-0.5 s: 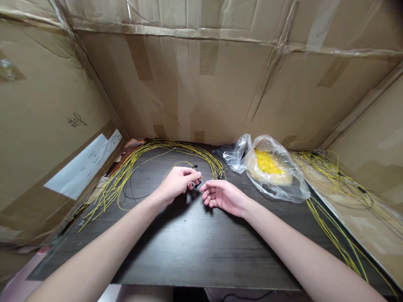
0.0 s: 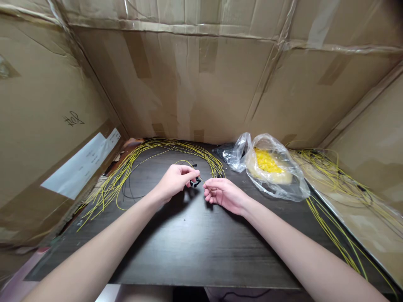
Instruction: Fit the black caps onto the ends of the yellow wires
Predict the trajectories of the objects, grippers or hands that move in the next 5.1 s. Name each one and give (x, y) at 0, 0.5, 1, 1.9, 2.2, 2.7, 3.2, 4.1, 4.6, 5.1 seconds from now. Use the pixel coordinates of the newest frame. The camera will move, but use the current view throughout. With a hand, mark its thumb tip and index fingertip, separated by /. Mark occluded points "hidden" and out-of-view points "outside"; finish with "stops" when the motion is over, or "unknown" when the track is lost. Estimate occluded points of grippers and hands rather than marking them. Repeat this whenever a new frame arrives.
left hand: (202, 173)/(199, 180) (202, 174)/(200, 181) (199, 168)/(195, 175) (205, 177)/(203, 183) (206, 178)/(203, 183) (206, 177)/(204, 185) (207, 178)/(204, 185) (204, 187)/(204, 190) (203, 186)/(202, 191) (200, 185)/(201, 188)
right hand: (206, 185)/(204, 188) (206, 186)/(204, 188) (205, 184)/(204, 189) (204, 186)/(203, 188) (205, 185)/(204, 189) (205, 186)/(204, 189) (205, 186)/(205, 189) (208, 189)/(209, 192) (210, 188)/(209, 192) (213, 185)/(212, 189)

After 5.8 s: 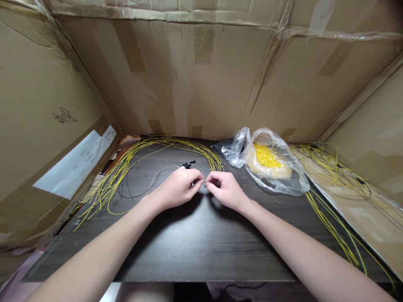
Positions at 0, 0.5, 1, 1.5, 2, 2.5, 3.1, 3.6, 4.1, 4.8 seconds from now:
thin yellow wire: (115, 213) (115, 213) (115, 213) (115, 214) (115, 214) (115, 214) (115, 215) (115, 215) (116, 215) (99, 213)
left hand: (202, 182)/(203, 185) (202, 183)/(203, 186) (203, 183)/(204, 185) (202, 183)/(204, 185) (203, 184)/(211, 177) (200, 192)/(202, 194) (202, 187)/(211, 183) (204, 187)/(206, 190) (203, 187)/(203, 189) (181, 169)/(182, 174)
right hand: (208, 185)/(208, 190) (208, 185)/(209, 189) (208, 185)/(209, 190) (209, 186)/(209, 190) (209, 185)/(210, 190) (208, 192)/(208, 195) (209, 187)/(209, 192) (208, 187)/(208, 192) (208, 186)/(208, 191) (205, 188)/(197, 180)

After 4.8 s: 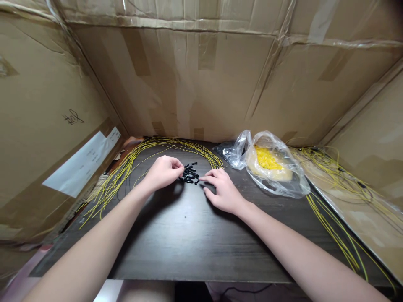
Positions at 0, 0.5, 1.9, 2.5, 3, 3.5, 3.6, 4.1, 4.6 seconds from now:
thin yellow wire: (104, 211) (100, 224) (105, 227) stops
left hand: (184, 170)/(184, 175) (194, 180)/(194, 183) (205, 190)/(206, 191) stops

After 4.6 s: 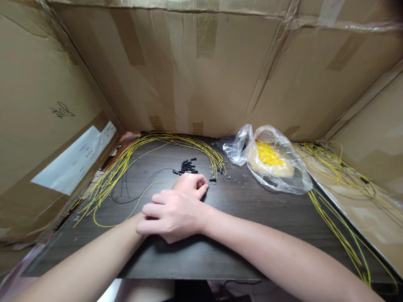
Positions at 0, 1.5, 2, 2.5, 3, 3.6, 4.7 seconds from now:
small black cap: (213, 180) hidden (211, 181) (212, 174) (214, 171) (209, 173) (209, 175)
right hand: (151, 226)/(145, 229) (204, 173)/(202, 176) (215, 181)/(214, 181) (215, 174)/(213, 173) (215, 169)/(214, 168) (212, 176)/(211, 171) (212, 178)/(208, 178)

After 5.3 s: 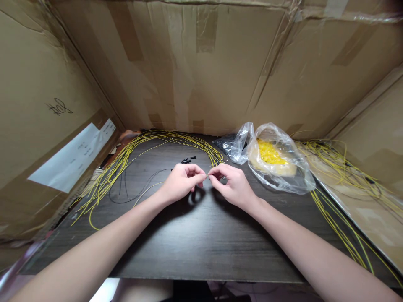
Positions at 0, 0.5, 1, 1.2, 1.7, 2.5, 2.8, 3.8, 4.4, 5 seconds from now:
right hand: (212, 178)/(209, 179) (212, 177)/(208, 179) (213, 177)/(208, 179) (212, 177)/(208, 179) (213, 177)/(209, 179) (211, 174)/(212, 171) (210, 175)/(211, 172) (209, 179)/(207, 177) stops

